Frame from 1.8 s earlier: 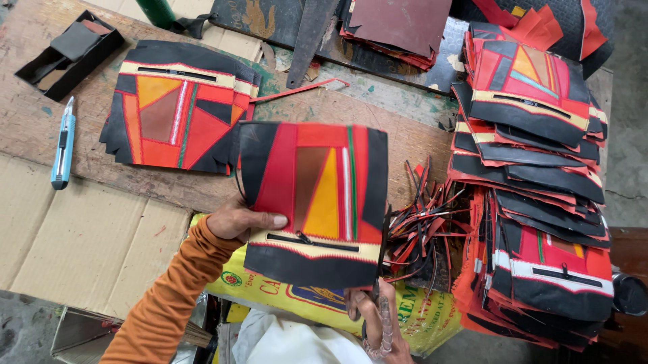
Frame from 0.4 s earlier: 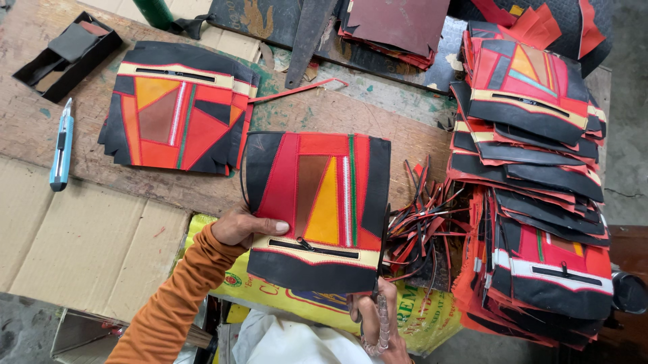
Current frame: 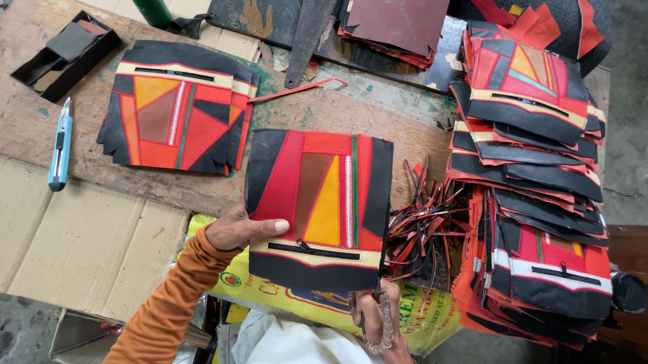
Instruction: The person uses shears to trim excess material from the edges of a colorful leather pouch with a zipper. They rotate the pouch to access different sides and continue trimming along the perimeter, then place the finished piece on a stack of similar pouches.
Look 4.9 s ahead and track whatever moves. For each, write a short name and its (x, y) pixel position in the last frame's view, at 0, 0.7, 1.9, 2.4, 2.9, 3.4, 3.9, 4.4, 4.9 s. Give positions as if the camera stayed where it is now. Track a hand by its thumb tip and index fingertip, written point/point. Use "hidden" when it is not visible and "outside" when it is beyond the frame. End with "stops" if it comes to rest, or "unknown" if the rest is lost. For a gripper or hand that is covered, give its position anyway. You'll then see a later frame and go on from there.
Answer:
colorful zippered leather pouch: (319, 209) (314, 222) (313, 224) (312, 234) (313, 246) (317, 250) (318, 249) (321, 262) (318, 261)
large shears with wrapped handle: (383, 273) (384, 272) (384, 274) (383, 278) (386, 283) (389, 287) (390, 290) (395, 283) (418, 243)
left hand: (281, 226)/(290, 200) (280, 232)/(287, 208) (274, 236)/(279, 190) (276, 244)/(282, 208) (278, 251)/(286, 222) (281, 255)/(288, 226) (282, 254)/(288, 221) (284, 265)/(292, 229) (283, 261)/(298, 225)
right hand: (362, 287)/(354, 299) (354, 309)/(354, 282) (355, 284)/(351, 292) (358, 289)/(354, 300) (357, 297)/(354, 291) (361, 290)/(358, 288) (363, 287)/(359, 284) (365, 273)/(361, 270) (404, 252)/(393, 250)

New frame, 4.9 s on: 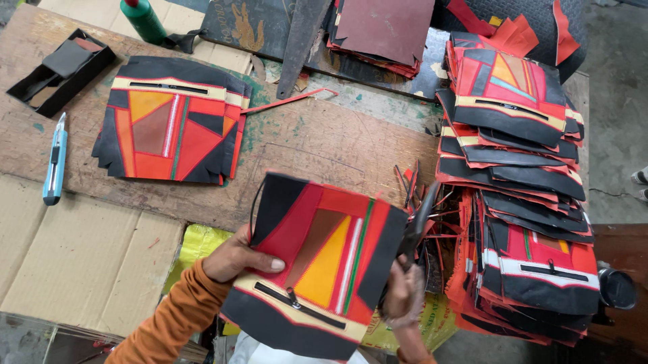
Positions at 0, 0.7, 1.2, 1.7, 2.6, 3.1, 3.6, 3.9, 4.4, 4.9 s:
colorful zippered leather pouch: (314, 265) (318, 201) (327, 195) (320, 177) (317, 175) (315, 173) (311, 173) (312, 176) stops
large shears with wrapped handle: (411, 245) (415, 229) (412, 228) (388, 282) (376, 268) stops
left hand: (279, 266)/(293, 230) (347, 313)/(360, 273) (339, 224)/(342, 206) (349, 209)/(349, 189) (349, 208)/(348, 187) (348, 209)/(349, 193) (346, 211)/(344, 197) (351, 218)/(349, 214) (349, 216)/(344, 205) (348, 214)/(343, 204)
right hand: (398, 254)/(387, 253) (387, 241)/(387, 245) (395, 238)/(383, 251) (367, 300)/(361, 298) (361, 287)/(358, 293) (362, 287)/(357, 293) (361, 287)/(356, 292) (360, 282)/(356, 284) (362, 285)/(358, 290) (360, 286)/(357, 292)

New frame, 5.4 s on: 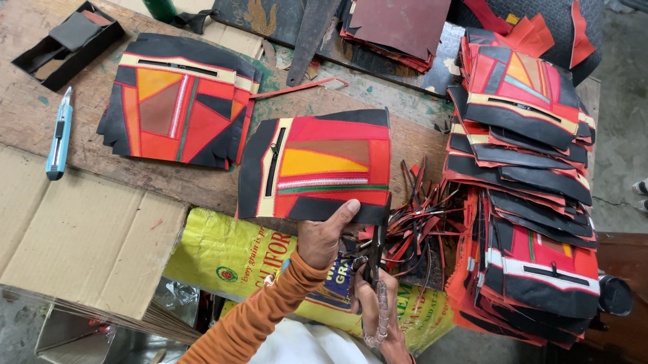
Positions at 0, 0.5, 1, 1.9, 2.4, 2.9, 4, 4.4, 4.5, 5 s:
colorful zippered leather pouch: (316, 168) (320, 169) (321, 181) (320, 196) (322, 206) (312, 222) (311, 226) (310, 231) stops
large shears with wrapped handle: (376, 258) (375, 258) (380, 258) (380, 258) (409, 230) (397, 251) (382, 272) (382, 271) (383, 272) (382, 277)
left hand: (353, 206)/(350, 197) (353, 207)/(348, 199) (347, 224)/(345, 224) (343, 233)/(342, 220) (234, 200)/(271, 199) (279, 216)/(287, 195) (268, 215)/(282, 192) (266, 216)/(278, 190) stops
right hand: (360, 279)/(355, 285) (361, 280)/(357, 291) (362, 274)/(359, 272) (366, 264)/(360, 282) (382, 255)/(382, 265) (375, 269)/(374, 274) (358, 284)/(355, 289) (361, 286)/(357, 276) (362, 284)/(359, 271) (360, 283)/(352, 292)

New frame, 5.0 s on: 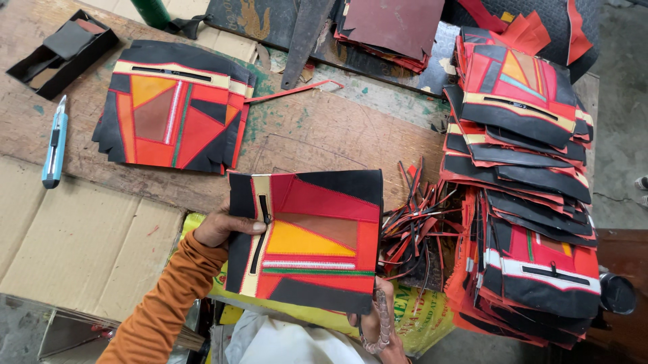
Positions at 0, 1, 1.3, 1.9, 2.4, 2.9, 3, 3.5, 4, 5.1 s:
colorful zippered leather pouch: (305, 241) (314, 247) (333, 198) (313, 226) (317, 212) (306, 186) (305, 184) (297, 196) (308, 233) (316, 252)
large shears with wrapped handle: (380, 281) (410, 239) (421, 239) (414, 192) (425, 191) (442, 212) (433, 240) (366, 278) (373, 260) (385, 255)
left hand: (263, 226)/(275, 195) (274, 223)/(292, 196) (275, 176)/(304, 147) (290, 200)/(325, 178) (253, 167)/(309, 146) (280, 193)/(291, 174) (278, 189)/(289, 167) (279, 182)/(289, 162) (283, 211)/(295, 191) (289, 228)/(303, 207)
right hand: (357, 287)/(350, 296) (397, 257)/(386, 266) (385, 251)/(385, 260) (401, 215)/(388, 208) (390, 211)/(398, 211) (411, 224)/(406, 227) (411, 248)/(396, 251) (358, 297)/(344, 295) (362, 276)/(359, 260) (367, 268)/(360, 273)

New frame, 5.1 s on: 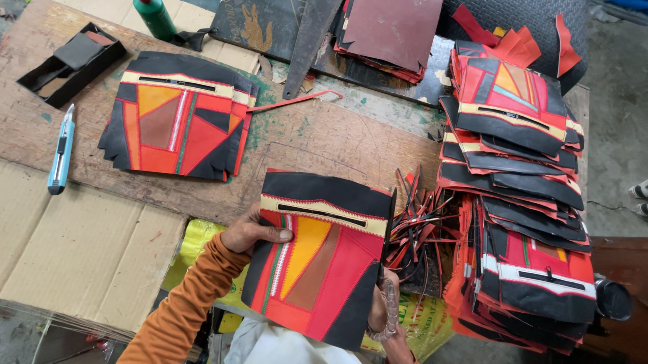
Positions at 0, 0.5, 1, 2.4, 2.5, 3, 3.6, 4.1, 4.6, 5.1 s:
colorful zippered leather pouch: (317, 257) (318, 254) (314, 242) (308, 228) (307, 233) (302, 194) (318, 189) (313, 184) (311, 199) (288, 162)
large shears with wrapped handle: (385, 261) (385, 260) (412, 232) (430, 222) (430, 222) (416, 226) (407, 223) (408, 215) (418, 165) (405, 224)
left hand: (291, 233)/(304, 213) (290, 232)/(302, 212) (284, 224)/(296, 207) (280, 221)/(289, 206) (276, 225)/(289, 204) (306, 177)/(321, 150) (332, 298)/(347, 260) (338, 226)/(349, 231) (329, 244)/(336, 246) (324, 196)/(335, 201)
right hand: (367, 274)/(360, 278) (369, 276)/(360, 278) (386, 252)/(380, 249) (402, 232)/(399, 241) (400, 233)/(397, 240) (398, 237)/(388, 246) (377, 239)/(375, 234) (384, 229)/(375, 233) (392, 182)/(394, 181) (372, 243)/(377, 247)

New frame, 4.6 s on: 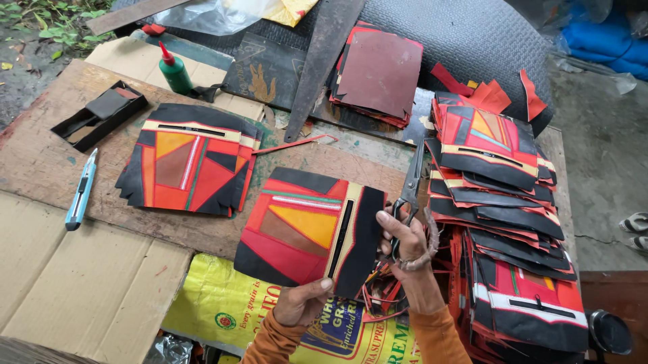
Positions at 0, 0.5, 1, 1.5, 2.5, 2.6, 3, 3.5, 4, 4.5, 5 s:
colorful zippered leather pouch: (311, 233) (290, 199) (306, 208) (304, 213) (306, 213) (307, 213) (305, 214) (307, 214) (306, 216) (305, 215) (309, 228)
large shears with wrapped handle: (408, 200) (399, 256) (368, 297) (366, 288) (369, 285) (370, 285) (370, 287) (371, 286) (372, 287) (370, 287) (376, 286)
left hand: (328, 276)/(335, 277) (323, 230)/(334, 235) (336, 236)/(347, 233) (343, 251)/(344, 235) (345, 246)/(348, 242) (348, 252)/(350, 238) (346, 253)/(348, 238) (347, 252)/(349, 239) (349, 253)/(349, 242) (339, 258)/(345, 243) (350, 269)/(353, 264)
right hand: (385, 215)/(387, 215) (369, 274)/(374, 279) (356, 316)/(352, 314) (353, 297)/(351, 297) (356, 295)/(353, 302) (357, 297)/(353, 304) (359, 303)/(355, 307) (361, 304)/(355, 306) (359, 301)/(356, 310) (355, 299)/(352, 309) (360, 295)/(356, 299)

